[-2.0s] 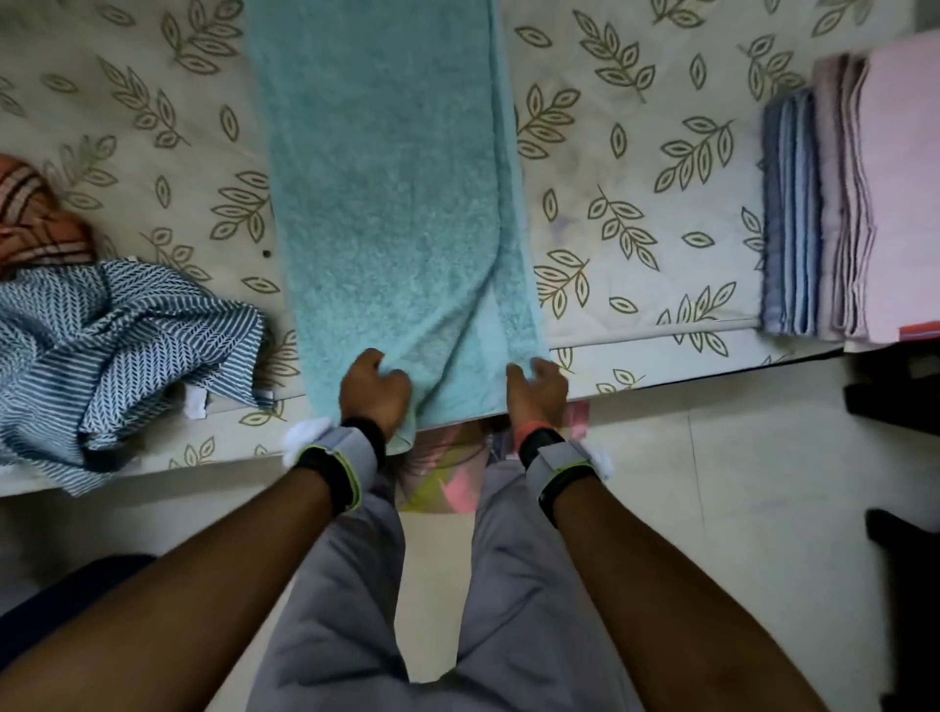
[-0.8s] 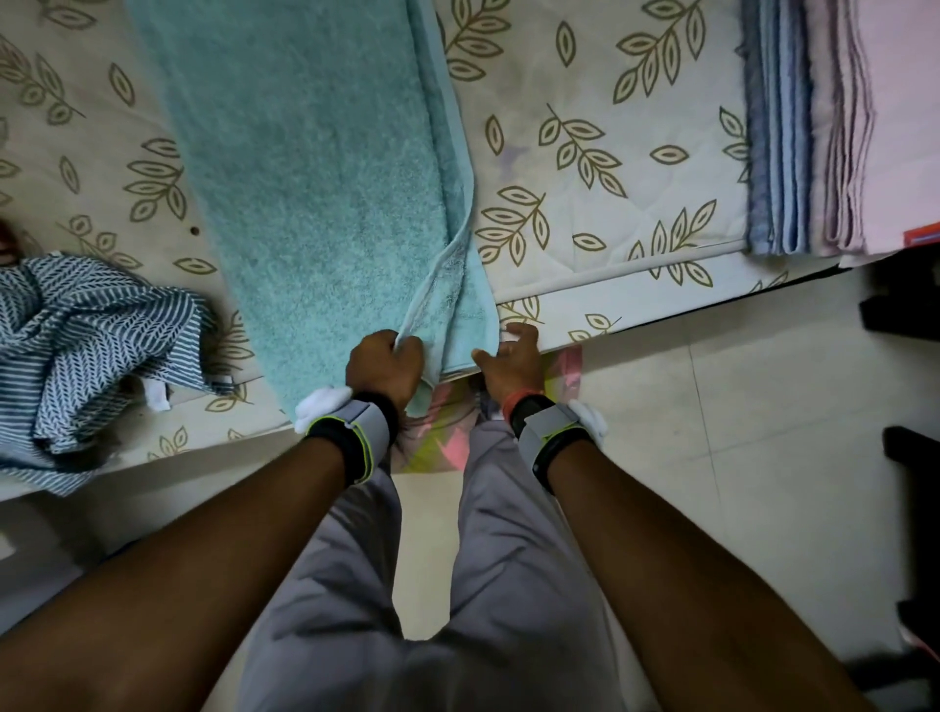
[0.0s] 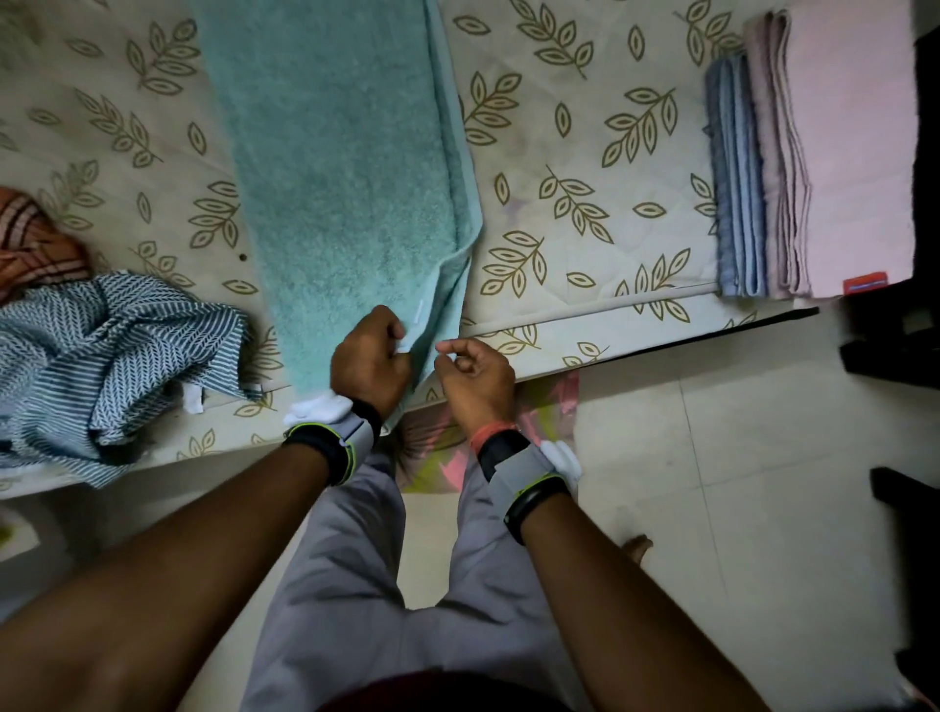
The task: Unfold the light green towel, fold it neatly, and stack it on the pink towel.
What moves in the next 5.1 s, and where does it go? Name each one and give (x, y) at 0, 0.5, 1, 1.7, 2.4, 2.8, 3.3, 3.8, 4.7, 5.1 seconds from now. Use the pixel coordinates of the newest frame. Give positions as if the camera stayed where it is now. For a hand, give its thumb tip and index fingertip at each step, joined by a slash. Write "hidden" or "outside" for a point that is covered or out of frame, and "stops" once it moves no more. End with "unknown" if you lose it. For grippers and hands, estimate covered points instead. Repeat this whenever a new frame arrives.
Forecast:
light green towel: (345, 161) (343, 171) (352, 183) (352, 198) (353, 209) (353, 208) (353, 205) (350, 203) (355, 214) (360, 217)
left hand: (399, 353)/(398, 339) (427, 367)/(428, 356) (428, 413)/(401, 386) (406, 405)/(388, 375) (462, 388)/(453, 381) (453, 387)/(450, 382) (362, 423)/(358, 378) (363, 380)/(369, 371) (366, 375)/(371, 364) (345, 378)/(357, 361)
right hand: (439, 360)/(434, 355) (432, 360)/(439, 362) (466, 364)/(471, 355) (462, 375)/(464, 359) (468, 368)/(470, 360) (464, 364)/(475, 362) (471, 364)/(464, 350) (462, 376)/(456, 356) (478, 359)/(481, 377) (477, 371)/(481, 372)

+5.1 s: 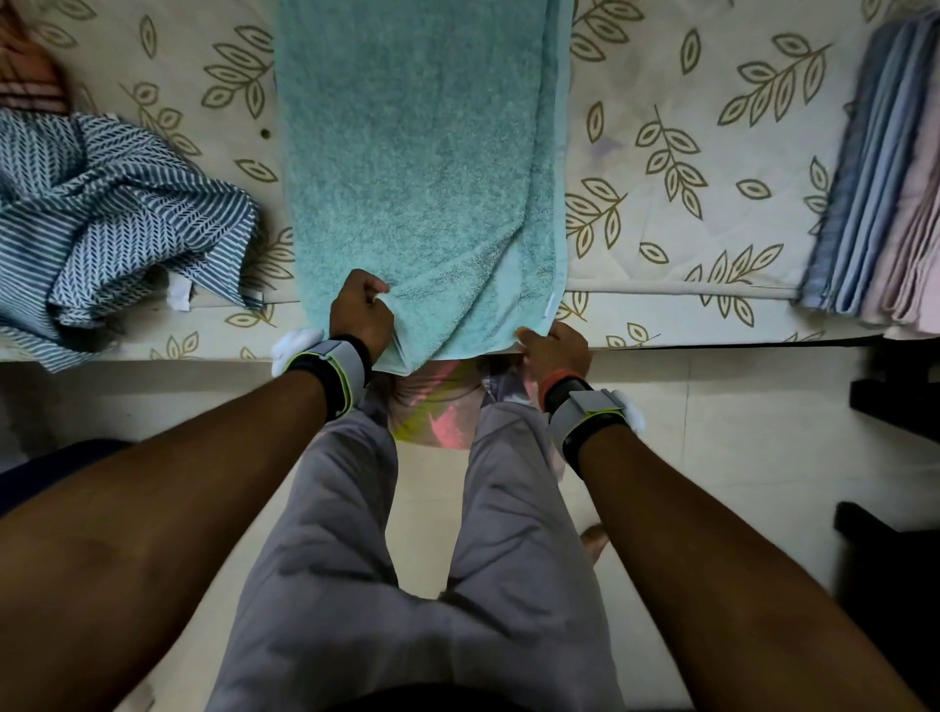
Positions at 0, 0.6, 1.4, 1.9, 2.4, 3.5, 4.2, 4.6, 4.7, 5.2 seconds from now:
light green towel: (423, 114) (423, 120) (424, 131) (422, 136) (423, 134) (420, 111) (359, 26) outside outside hidden
left hand: (365, 307)/(381, 290) (347, 303)/(359, 288) (355, 311)/(363, 300) (357, 314)/(362, 303) (348, 315)/(358, 299) (346, 300)/(359, 286) outside unknown
right hand: (515, 331)/(517, 333) (523, 325)/(526, 328) (540, 318)/(540, 318) (539, 322)/(538, 331) (531, 337)/(533, 339) (546, 334)/(557, 322) (505, 282)/(486, 249) (523, 91)/(517, 62) outside unknown

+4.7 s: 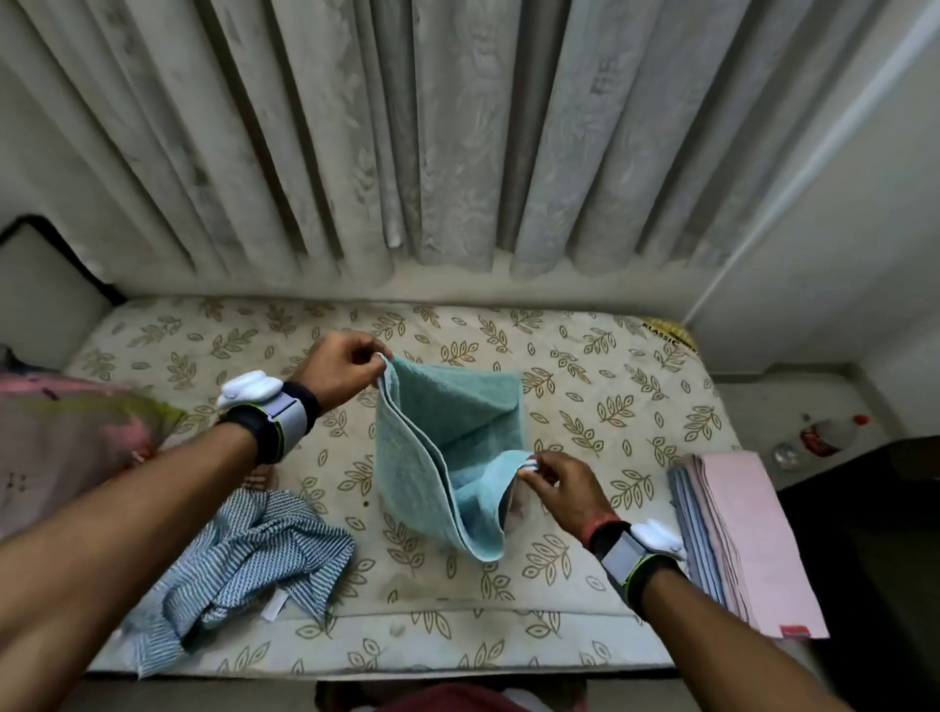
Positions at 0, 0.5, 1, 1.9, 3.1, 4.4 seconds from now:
light green towel: (448, 448) (435, 386) (425, 367) (417, 372) (430, 396) (419, 436)
left hand: (375, 366)/(390, 366) (308, 208)/(325, 226) (134, 263)/(118, 270) (139, 273)/(130, 287) (311, 243)/(320, 242) (391, 281)/(405, 286)
right hand: (523, 479)/(525, 477) (562, 299)/(562, 308) (660, 241)/(657, 248) (697, 254)/(693, 256) (564, 251)/(571, 266) (437, 305)/(441, 308)

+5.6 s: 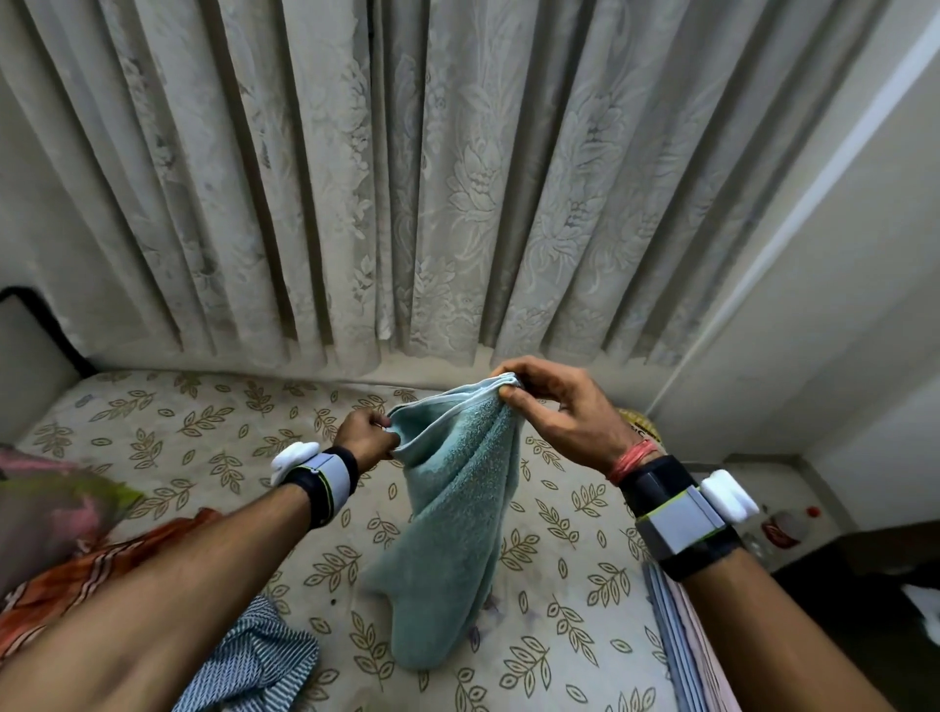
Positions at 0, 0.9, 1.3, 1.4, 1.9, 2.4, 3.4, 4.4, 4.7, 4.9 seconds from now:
light green towel: (452, 521) (450, 524) (454, 524) (454, 519) (457, 504) (451, 417) (453, 465) (455, 434) (433, 537) (426, 582)
left hand: (392, 442)/(390, 432) (393, 457)/(386, 452) (359, 410)/(364, 416) (351, 392)/(351, 393) (337, 381)/(331, 387) (360, 263)/(356, 271) (343, 311)/(336, 318) (357, 416)/(355, 421) (334, 566)/(332, 565) (310, 653)/(314, 644)
right hand: (506, 390)/(492, 384) (494, 387)/(482, 381) (527, 388)/(517, 385) (539, 386)/(529, 385) (554, 381)/(545, 376) (604, 354)/(598, 344) (564, 340)/(558, 344) (553, 443)/(547, 440) (536, 591)/(529, 587) (532, 672)/(525, 672)

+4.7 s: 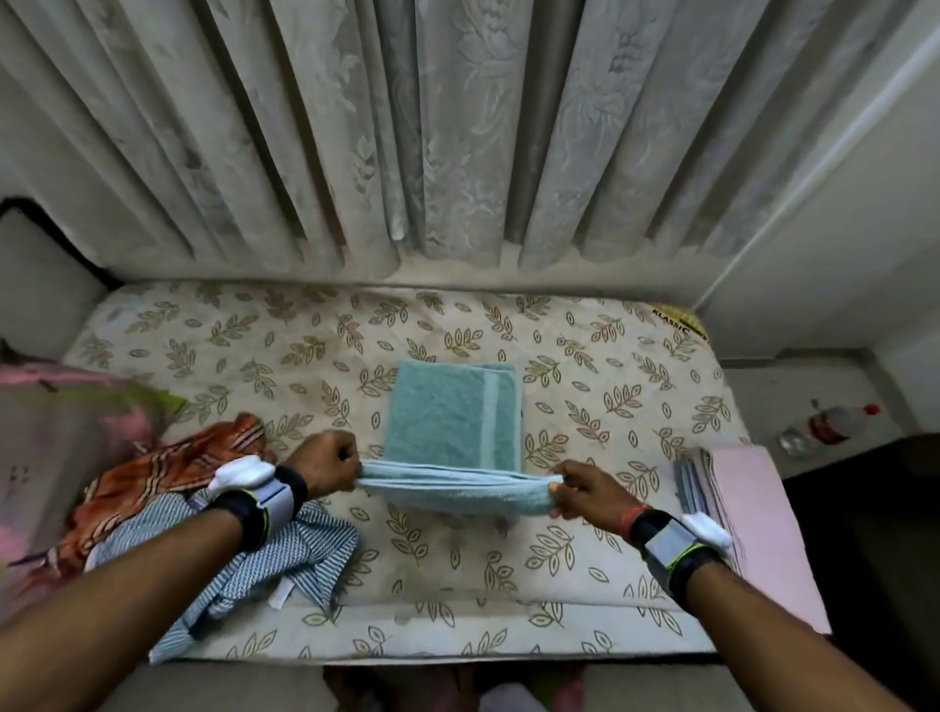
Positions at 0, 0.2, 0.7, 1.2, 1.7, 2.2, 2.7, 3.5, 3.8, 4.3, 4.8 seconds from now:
light green towel: (452, 448) (449, 488) (452, 459) (448, 443) (450, 450) (458, 500) stops
left hand: (352, 477)/(349, 478) (337, 552)/(340, 546) (356, 481)/(359, 479) (394, 377)/(379, 369) (402, 456)/(400, 458) (401, 480)/(391, 485) (429, 448)/(420, 438) (432, 439)/(430, 421) (419, 461)/(415, 440) (412, 488)/(417, 458) (422, 539)/(428, 508)
right hand: (558, 500)/(552, 496) (553, 571)/(546, 571) (537, 493)/(535, 494) (508, 388)/(519, 383) (498, 444)/(511, 449) (511, 480)/(529, 472) (459, 459)/(456, 433) (463, 445)/(464, 426) (487, 461)/(494, 439) (481, 501)/(473, 463) (483, 535)/(478, 498)

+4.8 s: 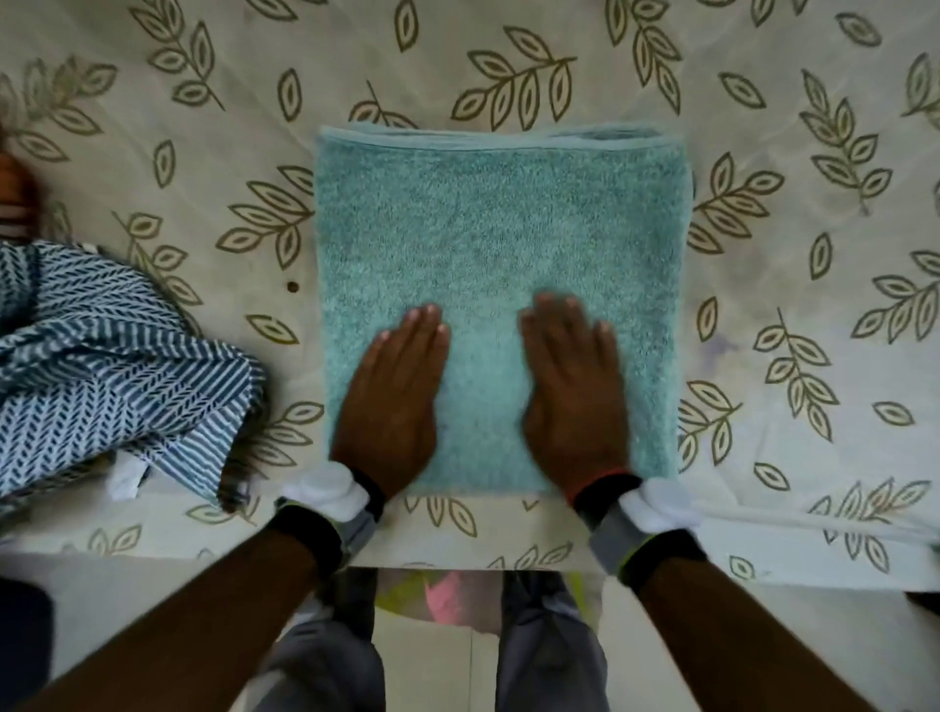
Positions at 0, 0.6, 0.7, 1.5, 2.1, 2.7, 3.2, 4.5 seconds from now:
light green towel: (499, 311) (503, 315) (504, 315) (518, 281) (515, 308) (510, 320) (510, 320) outside
left hand: (415, 386)/(429, 319) (419, 177)/(416, 133) (431, 183)/(420, 128) (393, 328)/(395, 282) (390, 405)/(397, 356) (450, 301)/(451, 227) (402, 273)/(403, 209) outside
right hand: (550, 383)/(548, 307) (562, 199)/(585, 110) (556, 192)/(575, 109) (624, 309)/(613, 264) (577, 402)/(586, 354) (535, 290)/(537, 232) (646, 303)/(671, 238) outside

